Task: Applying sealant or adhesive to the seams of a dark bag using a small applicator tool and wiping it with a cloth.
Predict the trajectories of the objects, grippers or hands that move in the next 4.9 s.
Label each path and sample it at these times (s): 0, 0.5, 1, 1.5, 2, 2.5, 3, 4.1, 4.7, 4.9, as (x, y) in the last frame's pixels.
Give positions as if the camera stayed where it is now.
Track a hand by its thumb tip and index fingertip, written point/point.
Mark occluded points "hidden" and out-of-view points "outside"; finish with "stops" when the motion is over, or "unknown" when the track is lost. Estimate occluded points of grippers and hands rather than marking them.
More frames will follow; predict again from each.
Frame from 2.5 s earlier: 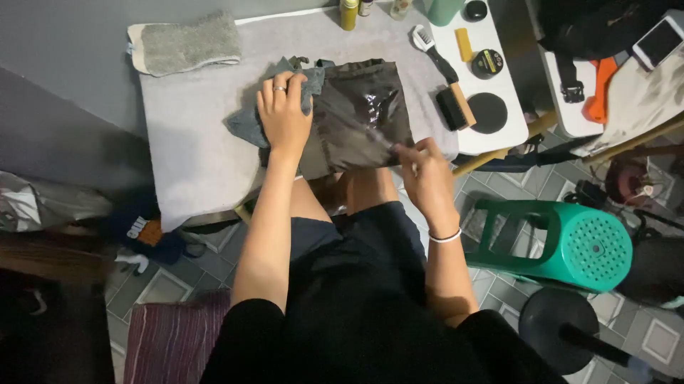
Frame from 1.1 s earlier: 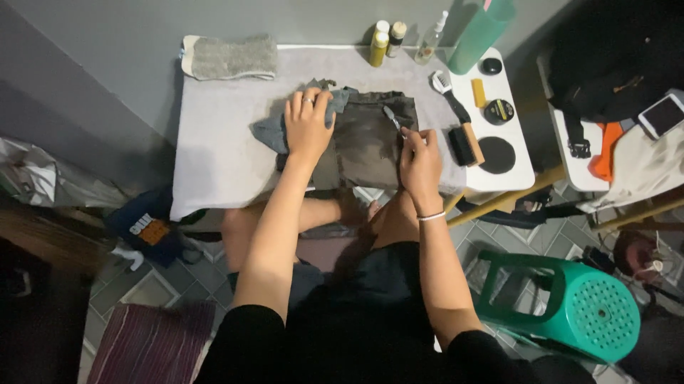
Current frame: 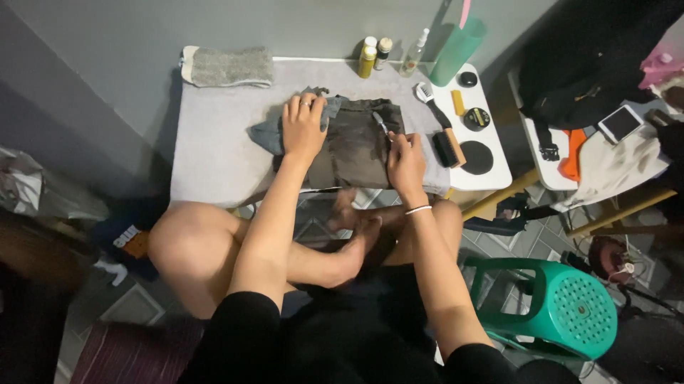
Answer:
small clear toothbrush: (384, 127) (382, 127) (382, 125) (385, 124) (387, 124) (386, 123) (384, 126) (505, 23) (482, 14) (497, 33)
left hand: (325, 116)/(322, 106) (323, 116)/(322, 107) (324, 113)/(322, 104) (324, 115)/(324, 103) (322, 121)/(325, 104) (323, 119)/(325, 107) (327, 123)/(324, 108) (333, 110)/(329, 104) (332, 111)/(328, 105) (360, 111)/(330, 99)
right hand: (395, 144)/(389, 136) (393, 140)/(388, 136) (394, 141)/(389, 136) (395, 142)/(390, 133) (395, 145)/(390, 134) (397, 145)/(393, 137) (394, 144)/(392, 136) (517, 18)/(509, 23) (491, 22)/(488, 28) (504, 34)/(500, 35)

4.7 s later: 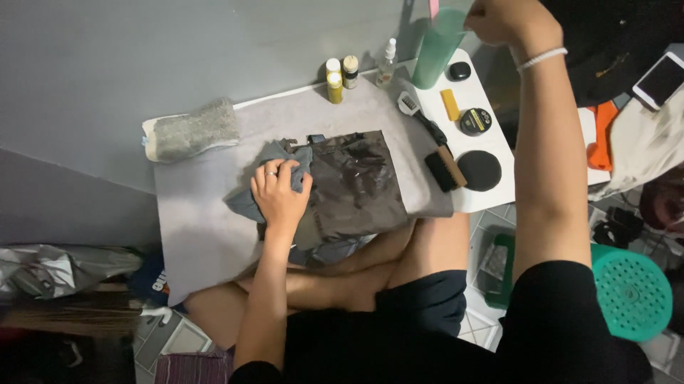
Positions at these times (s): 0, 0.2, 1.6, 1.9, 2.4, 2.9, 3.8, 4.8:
small clear toothbrush: (460, 11) (478, 46) (392, 171) (394, 175) (387, 156) (393, 177) (382, 160) (379, 177)
left hand: (303, 171)/(297, 167) (331, 171)/(296, 164) (364, 133)/(360, 134) (361, 133)/(357, 137) (358, 134)/(356, 139) (358, 132)/(343, 152) stops
right hand: (471, 21)/(470, 24) (485, 47)/(481, 46) (409, 187)/(404, 180) (412, 192)/(405, 185) (400, 171)/(394, 167) (410, 192)/(404, 186) (397, 171)/(390, 166) (394, 192)/(390, 190)

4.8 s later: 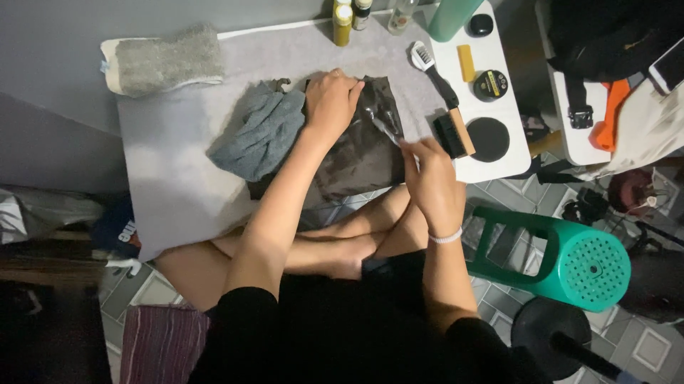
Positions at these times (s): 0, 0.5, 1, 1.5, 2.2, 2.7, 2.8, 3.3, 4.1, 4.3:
small clear toothbrush: (389, 132) (390, 151) (381, 155) (363, 153) (363, 168) (376, 124) (402, 119) (420, 111) (405, 119) (418, 108)
blue-gray cloth: (258, 131) (258, 131) (258, 131) (258, 131) (278, 134) (269, 126) (268, 118) (353, 142) (298, 68) (325, 84)
left hand: (363, 80)/(349, 99) (361, 83)/(352, 97) (361, 86)/(348, 104) (361, 85)/(350, 100) (292, 112)/(283, 92) (287, 130)/(272, 116) (281, 124)/(267, 107) (397, 143)/(399, 125) (319, 64)/(315, 40) (350, 91)/(351, 60)
right hand: (404, 150)/(399, 147) (407, 165)/(400, 161) (397, 171)/(390, 162) (383, 167)/(376, 159) (387, 182)/(377, 172) (394, 142)/(387, 135) (413, 139)/(410, 127) (414, 142)/(416, 135) (412, 141)/(410, 140) (412, 136)/(416, 135)

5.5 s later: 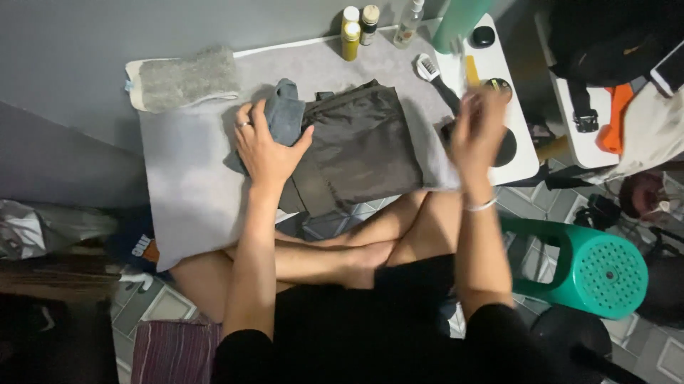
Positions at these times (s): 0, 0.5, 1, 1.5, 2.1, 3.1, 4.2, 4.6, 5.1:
small clear toothbrush: (467, 70) hidden hidden hidden (376, 143) (337, 178) (348, 177) (351, 186) (354, 179)
left hand: (308, 125)/(262, 102) (296, 121)/(262, 103) (296, 120)/(264, 104) (296, 119)/(264, 102) (289, 127)/(254, 111) stops
right hand: (473, 95)/(475, 93) outside unknown

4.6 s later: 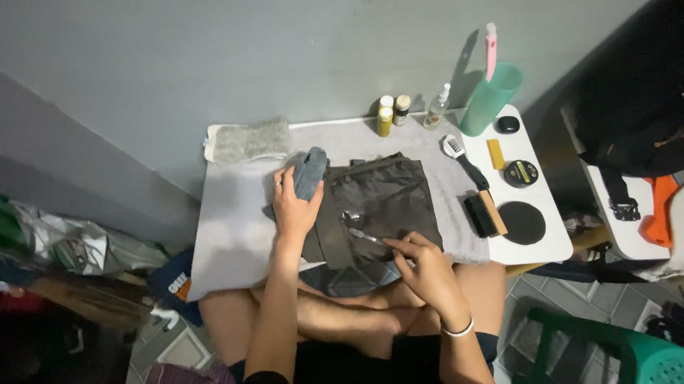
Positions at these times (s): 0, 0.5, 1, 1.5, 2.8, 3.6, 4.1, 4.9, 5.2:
small clear toothbrush: (370, 238) (374, 232) (385, 230) (380, 237) (357, 226) (354, 226) (342, 220) (335, 242) (343, 237)
left hand: (319, 182)/(296, 168) (321, 183)/(296, 169) (318, 185)/(295, 169) (320, 184)/(296, 168) (317, 185)/(293, 170) (317, 182)/(294, 170) (308, 181)/(281, 170) stops
right hand: (399, 252)/(389, 239) (401, 254)/(391, 241) (403, 255)/(391, 243) (408, 255)/(397, 242) (375, 249)/(364, 237) (374, 246)/(365, 234) (366, 240)/(354, 225) (364, 247)/(350, 239) (373, 246)/(360, 235)

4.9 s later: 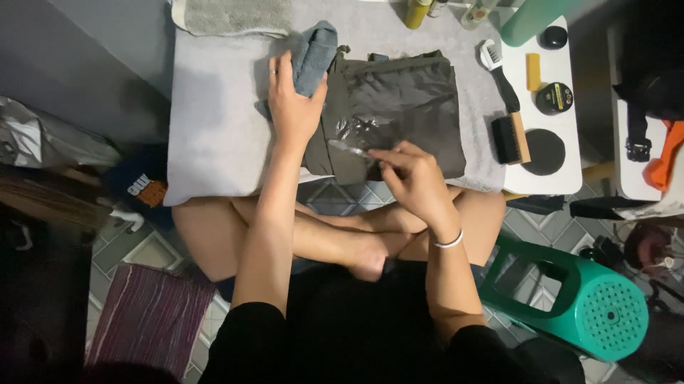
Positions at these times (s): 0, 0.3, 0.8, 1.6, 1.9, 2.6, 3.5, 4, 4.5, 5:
small clear toothbrush: (355, 150) (366, 146) (372, 149) (363, 144) (479, 86) (469, 93) (489, 85) hidden hidden hidden
blue-gray cloth: (310, 64) (309, 60) (309, 60) (310, 60) (338, 61) (328, 126) (361, 82) (365, 80) (359, 80) (356, 80)
left hand: (322, 74)/(290, 51) (322, 73)/(289, 51) (322, 72)/(287, 49) (327, 71)/(292, 50) (351, 72)/(337, 56) (348, 143)/(349, 126) (380, 86)/(379, 66) (380, 80)/(375, 63) (377, 86)/(371, 65) (371, 87)/(368, 64)
right hand: (389, 160)/(373, 149) (399, 160)/(385, 145) (400, 166)/(387, 151) (395, 158)/(381, 144) (479, 118)/(481, 100) (463, 121)/(475, 99) (494, 114)/(505, 95) unknown

